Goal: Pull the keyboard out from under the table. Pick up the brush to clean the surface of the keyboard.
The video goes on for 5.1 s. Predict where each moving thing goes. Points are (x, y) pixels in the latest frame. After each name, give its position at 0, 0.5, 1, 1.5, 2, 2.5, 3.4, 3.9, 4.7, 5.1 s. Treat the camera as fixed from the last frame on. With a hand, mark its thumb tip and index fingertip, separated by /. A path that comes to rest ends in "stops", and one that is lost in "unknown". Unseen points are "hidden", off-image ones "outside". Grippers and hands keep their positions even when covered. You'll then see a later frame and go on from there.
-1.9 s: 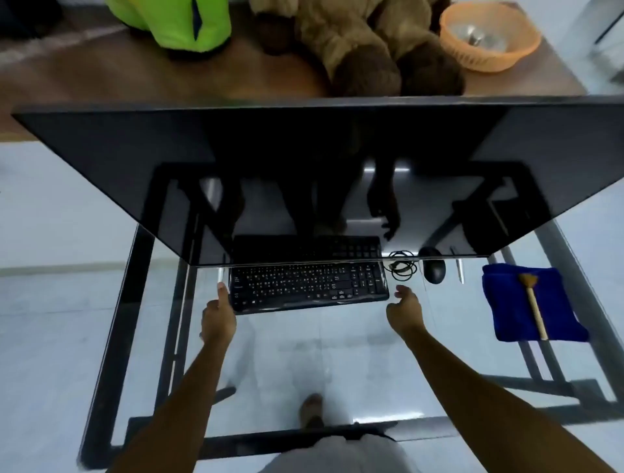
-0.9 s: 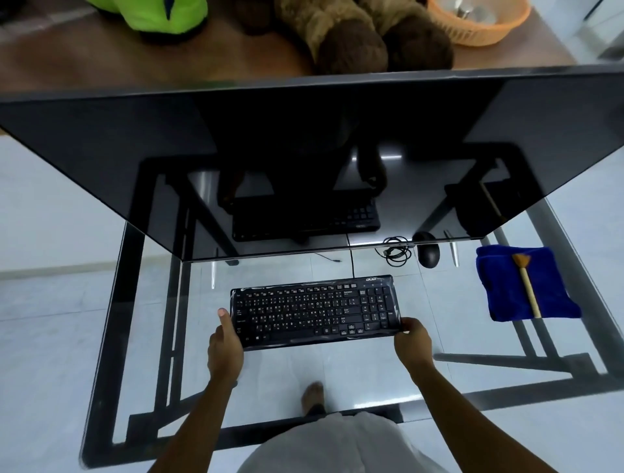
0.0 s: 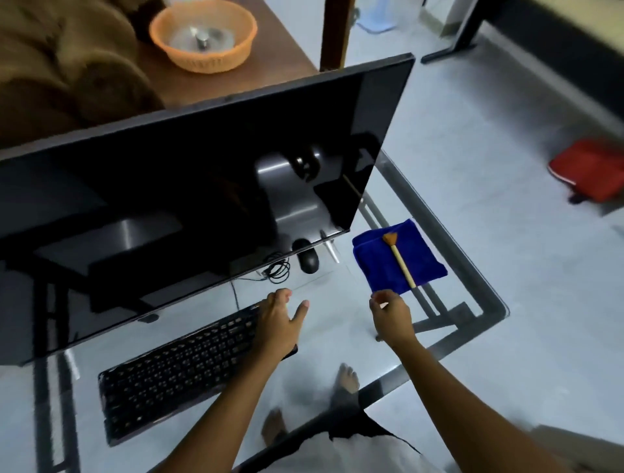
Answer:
black keyboard: (195, 372) (195, 372) (195, 372) (208, 359) (221, 353) (230, 350) stops
small wooden-handled brush: (401, 260) (402, 254) (395, 260) (236, 344) (156, 382) (136, 374) (104, 383) (107, 385) (126, 411) (123, 414)
left hand: (311, 299)/(300, 293) (386, 293)/(377, 275) (369, 293)/(362, 280) (159, 360)/(152, 357) (65, 406)/(110, 399) (63, 410)/(113, 397) (51, 411)/(112, 396) (56, 410)/(112, 396) (60, 413)/(112, 396) (61, 414)/(112, 396)
right hand: (377, 297)/(375, 295) (406, 270)/(409, 258) (406, 272)/(390, 264) (241, 329)/(237, 339) (153, 384)/(150, 377) (132, 379)/(131, 374) (93, 381)/(95, 385) (94, 387)/(100, 382) (119, 408)/(120, 406) (110, 420)/(118, 412)

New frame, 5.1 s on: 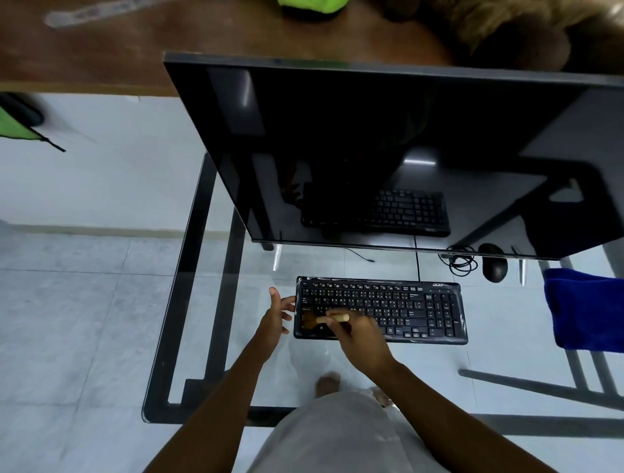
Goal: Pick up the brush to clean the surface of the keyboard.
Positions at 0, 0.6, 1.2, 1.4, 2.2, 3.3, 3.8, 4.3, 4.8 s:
small wooden-handled brush: (326, 319) (351, 317) (346, 307) (342, 305) (330, 293) (356, 297) (350, 313) (358, 318) (371, 318)
left hand: (273, 292)/(298, 298) (277, 292)/(297, 299) (289, 296)/(298, 301) (302, 314)/(300, 302) stops
right hand: (327, 318)/(325, 316) (353, 319)/(349, 317) (346, 308)/(344, 303) (345, 304)/(344, 298) (331, 294)/(328, 286) (356, 304)/(352, 297) (356, 316)/(352, 308) (361, 324)/(357, 316) (373, 323)/(369, 314)

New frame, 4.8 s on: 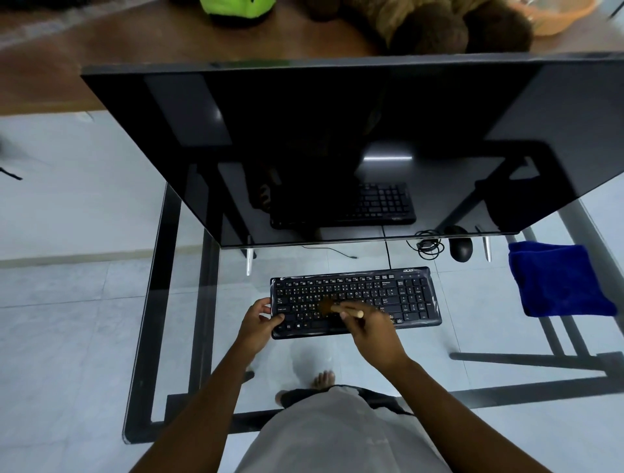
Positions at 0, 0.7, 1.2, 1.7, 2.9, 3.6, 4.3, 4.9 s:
small wooden-handled brush: (341, 309) (341, 310) (331, 289) (328, 289) (357, 297) (356, 318) (360, 319) (345, 316)
right hand: (344, 314)/(340, 306) (342, 312)/(339, 306) (331, 293)/(330, 286) (331, 289)/(330, 284) (355, 302)/(350, 297) (363, 321)/(357, 315) (362, 323)/(358, 318) (346, 322)/(341, 314)

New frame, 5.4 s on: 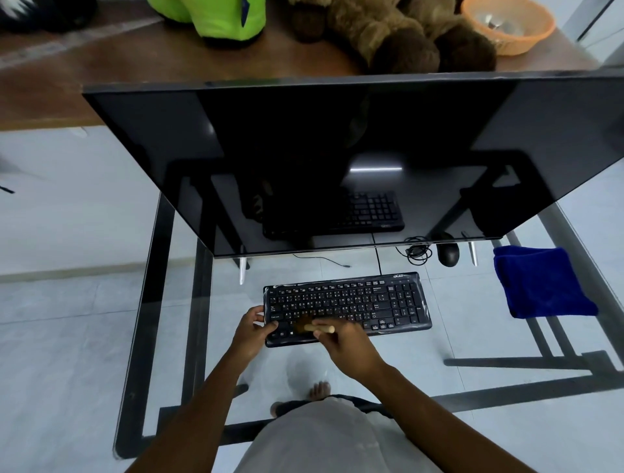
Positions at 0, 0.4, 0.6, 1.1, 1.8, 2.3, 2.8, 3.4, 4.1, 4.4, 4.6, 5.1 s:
small wooden-handled brush: (314, 327) (343, 320) (356, 326) (374, 325) (371, 327) (363, 309) (351, 295) (350, 293) (338, 295) (336, 293) (363, 289) (385, 292)
left hand: (276, 324)/(268, 311) (276, 325)/(268, 311) (281, 320)/(268, 310) (290, 319)/(267, 310) stops
right hand: (318, 329)/(313, 321) (350, 323)/(346, 314) (366, 329)/(364, 320) (375, 330)/(372, 324) (376, 329)/(373, 323) (363, 313)/(360, 305) (353, 298)/(350, 293) (350, 296)/(347, 292) (341, 295)/(338, 291) (339, 293)/(335, 292) (363, 291)/(358, 290) (381, 296)/(376, 294)

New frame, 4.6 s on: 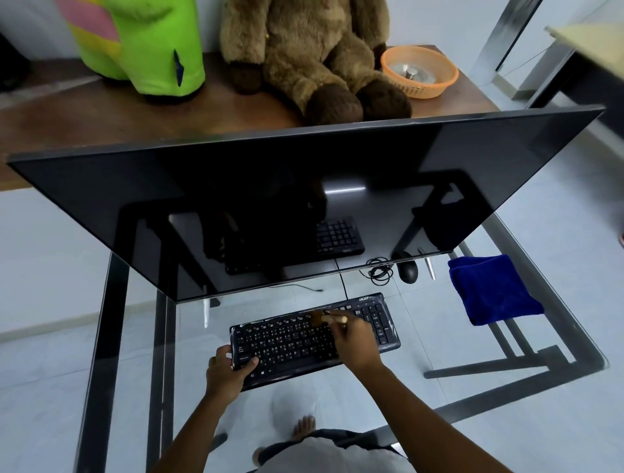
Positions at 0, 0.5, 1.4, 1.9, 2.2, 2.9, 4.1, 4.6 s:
small wooden-handled brush: (329, 318) (351, 318) (365, 333) (360, 342) (353, 346) (351, 341) (389, 317) (399, 342)
right hand: (328, 320)/(324, 319) (347, 322)/(342, 321) (361, 336)/(355, 333) (357, 343)/(348, 341) (351, 344)/(344, 343) (358, 337)/(355, 333) (384, 321)/(379, 315) (398, 345)/(397, 339)

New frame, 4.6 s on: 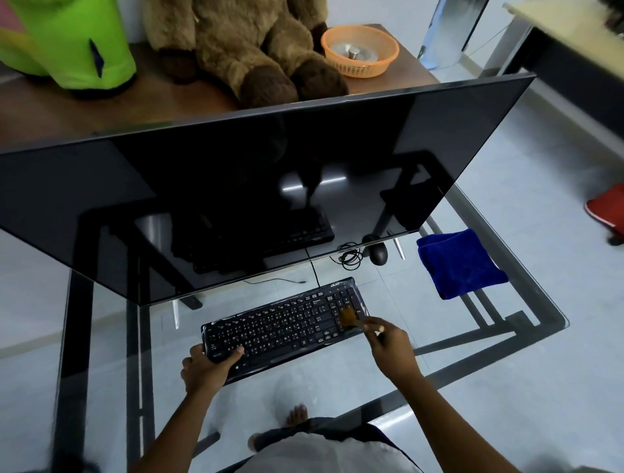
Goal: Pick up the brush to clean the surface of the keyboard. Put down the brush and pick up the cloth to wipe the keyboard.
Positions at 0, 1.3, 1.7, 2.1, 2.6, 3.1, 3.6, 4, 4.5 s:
small wooden-handled brush: (361, 322) (335, 325) (394, 295) (419, 280) stops
blue cloth: (460, 262) (460, 262) (460, 262) (460, 262) (460, 262) (453, 262) (459, 266) (447, 270) (358, 294)
left hand: (242, 351)/(205, 352) (243, 352)/(205, 356) (269, 332)/(234, 319) (392, 294)/(387, 292) (418, 272)/(410, 271) (455, 261)/(426, 258) (450, 260)/(448, 239) (428, 259)/(415, 258) (336, 267)/(349, 291)
right hand: (367, 325)/(366, 320) (344, 332)/(336, 324) (409, 311)/(407, 304) (430, 285)/(429, 289) (445, 276)/(442, 277) (476, 262)/(483, 240) (489, 271)/(480, 261) (471, 261)/(469, 260) (358, 315)/(351, 285)

